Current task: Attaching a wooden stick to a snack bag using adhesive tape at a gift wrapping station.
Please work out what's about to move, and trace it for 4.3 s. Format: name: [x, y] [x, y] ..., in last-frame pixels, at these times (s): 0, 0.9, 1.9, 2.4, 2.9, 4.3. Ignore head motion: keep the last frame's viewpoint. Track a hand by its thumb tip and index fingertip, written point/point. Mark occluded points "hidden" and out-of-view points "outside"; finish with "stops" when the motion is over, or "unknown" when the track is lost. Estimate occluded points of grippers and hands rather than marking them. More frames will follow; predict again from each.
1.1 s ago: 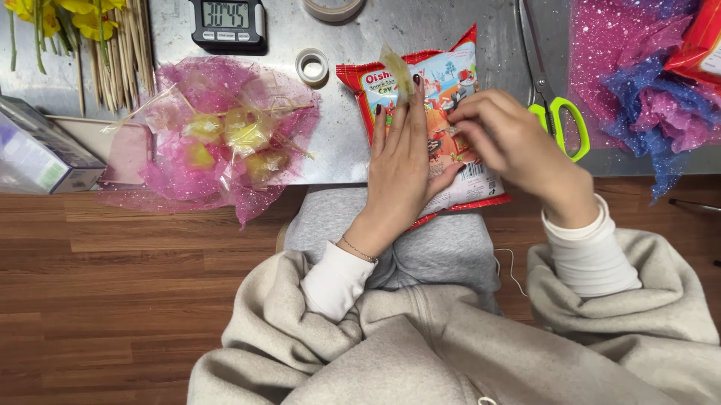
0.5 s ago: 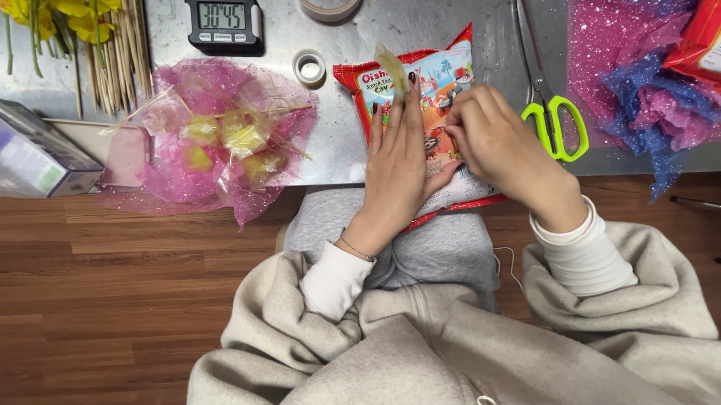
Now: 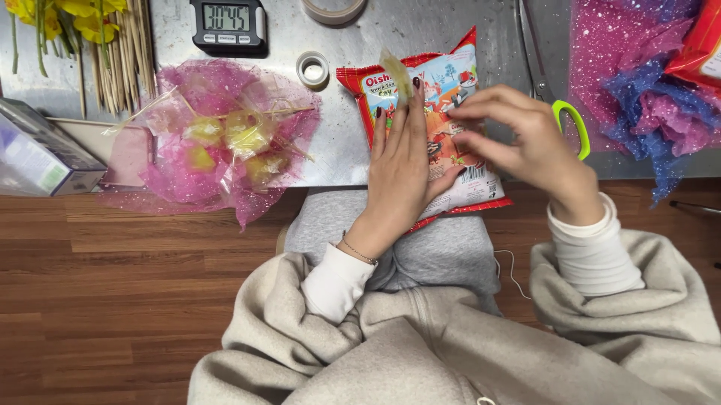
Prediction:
strip of yellowish clear tape: [397, 72] [396, 70] [384, 69] [377, 69] [424, 67] [368, 75]
left hand: [461, 165]/[417, 97] [460, 164]/[417, 93] [462, 165]/[408, 93] [459, 166]/[400, 92] [455, 175]/[420, 106] [428, 166]/[374, 105]
right hand: [458, 137]/[454, 113] [453, 120]/[452, 115] [458, 123]/[464, 122] [459, 115]/[464, 115] [508, 111]/[522, 90] [439, 165]/[437, 148]

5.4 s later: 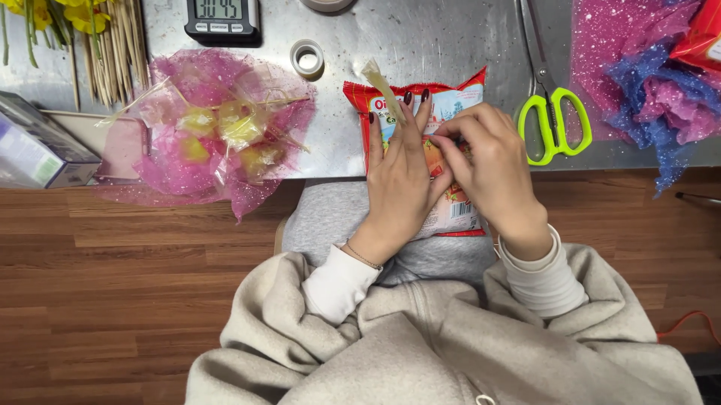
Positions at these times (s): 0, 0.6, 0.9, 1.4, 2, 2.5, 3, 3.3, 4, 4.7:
strip of yellowish clear tape: [382, 85] [386, 85] [383, 80] [386, 77] [389, 77] [393, 78] [393, 78] [392, 75] [392, 74] [386, 76]
left hand: [446, 157]/[409, 108] [447, 158]/[411, 105] [450, 157]/[410, 104] [449, 161]/[414, 104] [456, 157]/[416, 103] [452, 157]/[417, 102] [455, 155]/[420, 100] [453, 158]/[419, 100] [455, 155]/[417, 100] [462, 155]/[414, 102]
right hand: [439, 137]/[442, 133] [440, 134]/[450, 136] [445, 136]/[453, 129] [438, 134]/[449, 134] [452, 132]/[451, 125] [443, 132]/[450, 130] [444, 137]/[445, 129] [440, 133]/[448, 129] [444, 135]/[446, 127] [467, 120]/[456, 117]

